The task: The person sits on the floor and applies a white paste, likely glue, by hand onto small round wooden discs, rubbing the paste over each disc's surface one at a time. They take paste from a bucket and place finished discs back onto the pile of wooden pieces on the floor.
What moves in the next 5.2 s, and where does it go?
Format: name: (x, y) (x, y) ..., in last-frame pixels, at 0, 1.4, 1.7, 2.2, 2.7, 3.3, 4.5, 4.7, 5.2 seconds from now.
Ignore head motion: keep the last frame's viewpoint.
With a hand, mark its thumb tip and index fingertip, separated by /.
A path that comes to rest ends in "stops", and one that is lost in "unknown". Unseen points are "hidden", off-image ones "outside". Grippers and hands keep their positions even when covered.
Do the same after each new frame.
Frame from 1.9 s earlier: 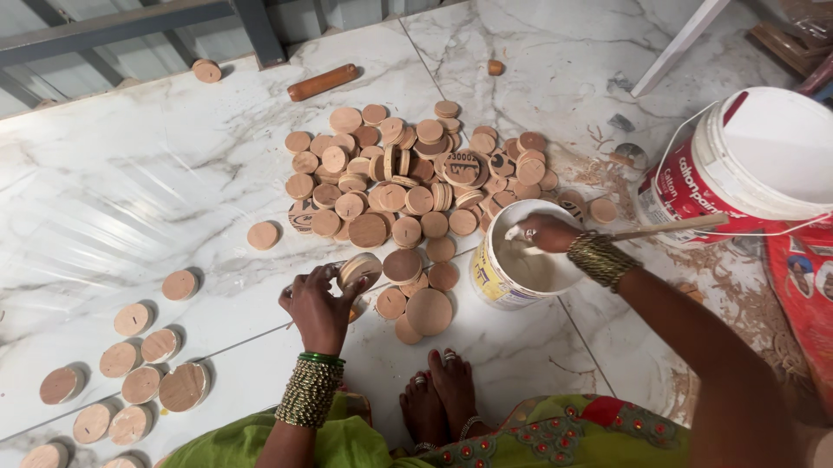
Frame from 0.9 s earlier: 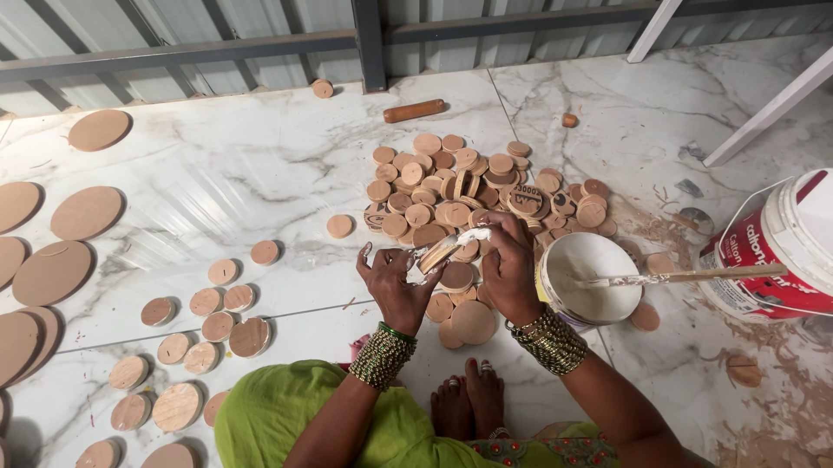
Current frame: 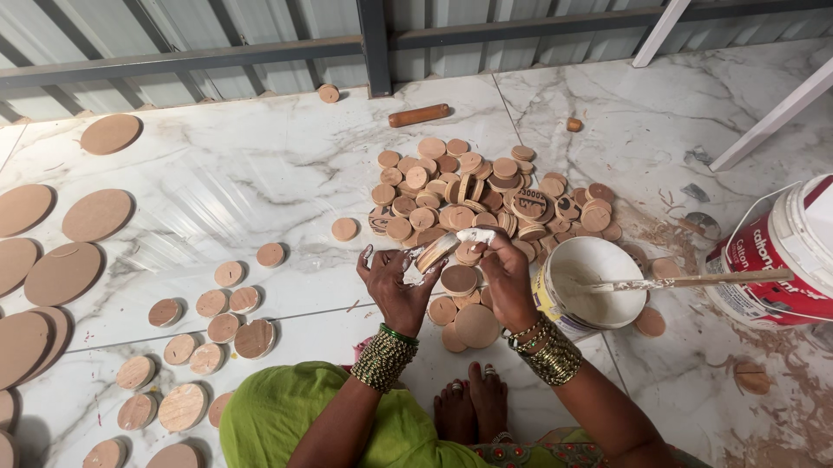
left hand: (442, 262)/(418, 254) (439, 272)/(416, 254) (433, 273)/(412, 260) (433, 272)/(410, 258) (433, 271)/(410, 260) (431, 268)/(406, 254) (437, 271)/(414, 251) (436, 274)/(417, 250) (433, 277)/(422, 252)
right hand: (481, 259)/(471, 237) (472, 283)/(456, 243) (449, 286)/(437, 257) (453, 275)/(438, 248) (477, 272)/(453, 243) (479, 273)/(450, 245) (506, 256)/(518, 204) (572, 258)/(569, 234) (566, 293)/(551, 284)

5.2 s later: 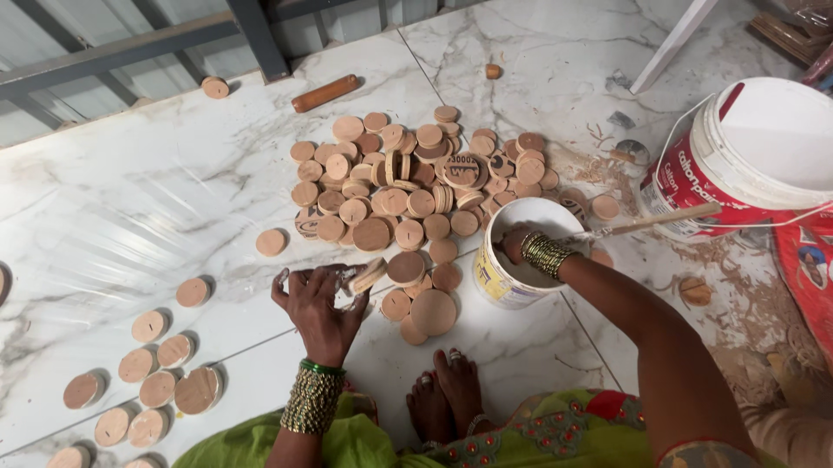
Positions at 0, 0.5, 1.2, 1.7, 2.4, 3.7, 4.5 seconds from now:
small round wooden disc: (368, 276) (366, 274) (362, 285) (349, 286) (347, 284) (341, 287) (345, 281)
left hand: (363, 295)/(343, 272) (362, 291)/(345, 271) (366, 302)/(332, 290) (357, 298)/(333, 286) (357, 295)/(335, 291) (352, 293)/(314, 294) (353, 294)/(319, 294)
right hand: (513, 259)/(498, 251) (514, 254)/(505, 250) (455, 263)/(430, 245) (410, 275)/(385, 258) (395, 313)/(359, 291) (378, 311)/(342, 293) (401, 303)/(363, 273)

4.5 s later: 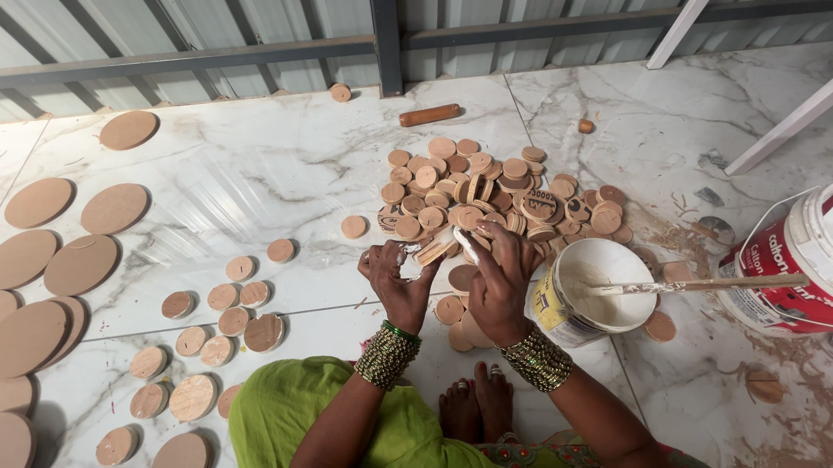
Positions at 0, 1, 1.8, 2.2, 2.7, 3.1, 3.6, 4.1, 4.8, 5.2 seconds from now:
small round wooden disc: (436, 247) (439, 251) (445, 257) (445, 261) (443, 259) (450, 259) (438, 253) stops
left hand: (439, 260)/(413, 252) (440, 265)/(416, 251) (443, 267)/(426, 253) (442, 271)/(430, 253) (440, 269)/(427, 254) (448, 273)/(430, 255) (441, 269)/(421, 251) stops
right hand: (485, 271)/(463, 234) (479, 264)/(453, 238) (591, 292)/(570, 281) (567, 289)/(564, 286) (574, 280)/(567, 279) (596, 241)/(583, 235) (498, 254)/(477, 229) (489, 262)/(471, 236) (482, 269)/(466, 232) (468, 269)/(443, 249)

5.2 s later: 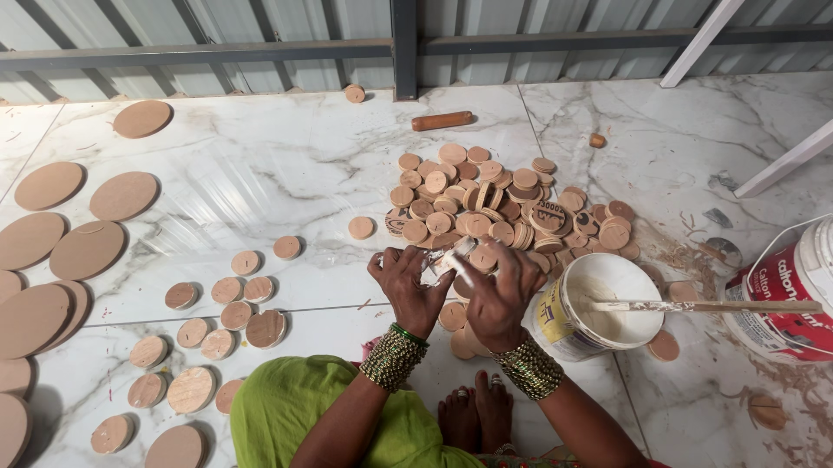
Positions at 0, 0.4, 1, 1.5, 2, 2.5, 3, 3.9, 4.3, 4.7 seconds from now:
small round wooden disc: (452, 256) (446, 254) (450, 255) (445, 254) (450, 253) (459, 262) (445, 254) (433, 253) (433, 251) (440, 253)
left hand: (452, 274)/(430, 255) (446, 272)/(426, 253) (452, 271)/(430, 254) (452, 266)/(425, 253) (443, 268)/(428, 252) (462, 275)/(446, 243) (447, 269)/(425, 249) (434, 266)/(414, 248) (433, 265)/(411, 246) (439, 268)/(420, 249)
right hand: (484, 273)/(460, 251) (483, 284)/(462, 254) (493, 273)/(479, 232) (492, 275)/(477, 242) (467, 298)/(443, 271) (482, 269)/(506, 214) (478, 269)/(496, 225) (488, 275)/(452, 233) (494, 269)/(462, 242) (492, 268)/(470, 237)

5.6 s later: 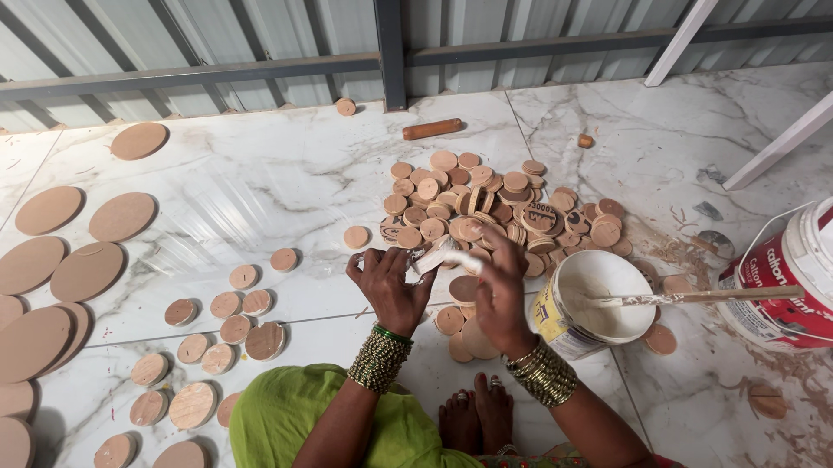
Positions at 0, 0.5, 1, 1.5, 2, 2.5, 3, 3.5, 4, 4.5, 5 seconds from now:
left hand: (433, 271)/(411, 254) (434, 276)/(413, 255) (437, 275)/(419, 255) (434, 270)/(409, 255) (434, 273)/(411, 255) (436, 275)/(416, 256) (438, 277)/(417, 259) (419, 284)/(415, 256) (439, 277)/(416, 255) (430, 279)/(416, 257) (436, 257)/(406, 243)
right hand: (486, 282)/(459, 250) (475, 298)/(447, 269) (471, 294)/(446, 264) (476, 281)/(458, 248) (475, 283)/(458, 246) (474, 290)/(455, 251) (488, 276)/(472, 241) (460, 292)/(429, 271) (493, 270)/(471, 237) (474, 283)/(434, 264) (497, 253)/(489, 230)

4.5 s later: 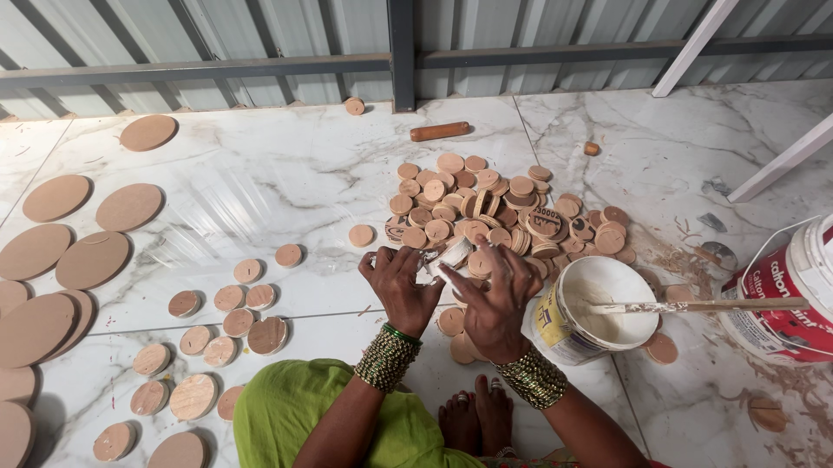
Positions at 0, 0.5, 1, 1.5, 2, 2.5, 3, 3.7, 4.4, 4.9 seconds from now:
small round wooden disc: (452, 256) (437, 241) (385, 261) (345, 276) (310, 290) stops
left hand: (437, 277)/(423, 255) (443, 256)/(414, 241) (317, 243)/(312, 237) (296, 254)/(289, 258) (340, 228)/(320, 223) (646, 394)/(654, 381) unknown
right hand: (482, 282)/(443, 261) (504, 254)/(497, 230) (587, 245)/(563, 222) (660, 291)/(634, 261) (671, 295)/(645, 258) (669, 308)/(662, 267) (695, 306)/(677, 267) (695, 300)/(682, 261) (681, 305)/(668, 265) (619, 296)/(603, 276)

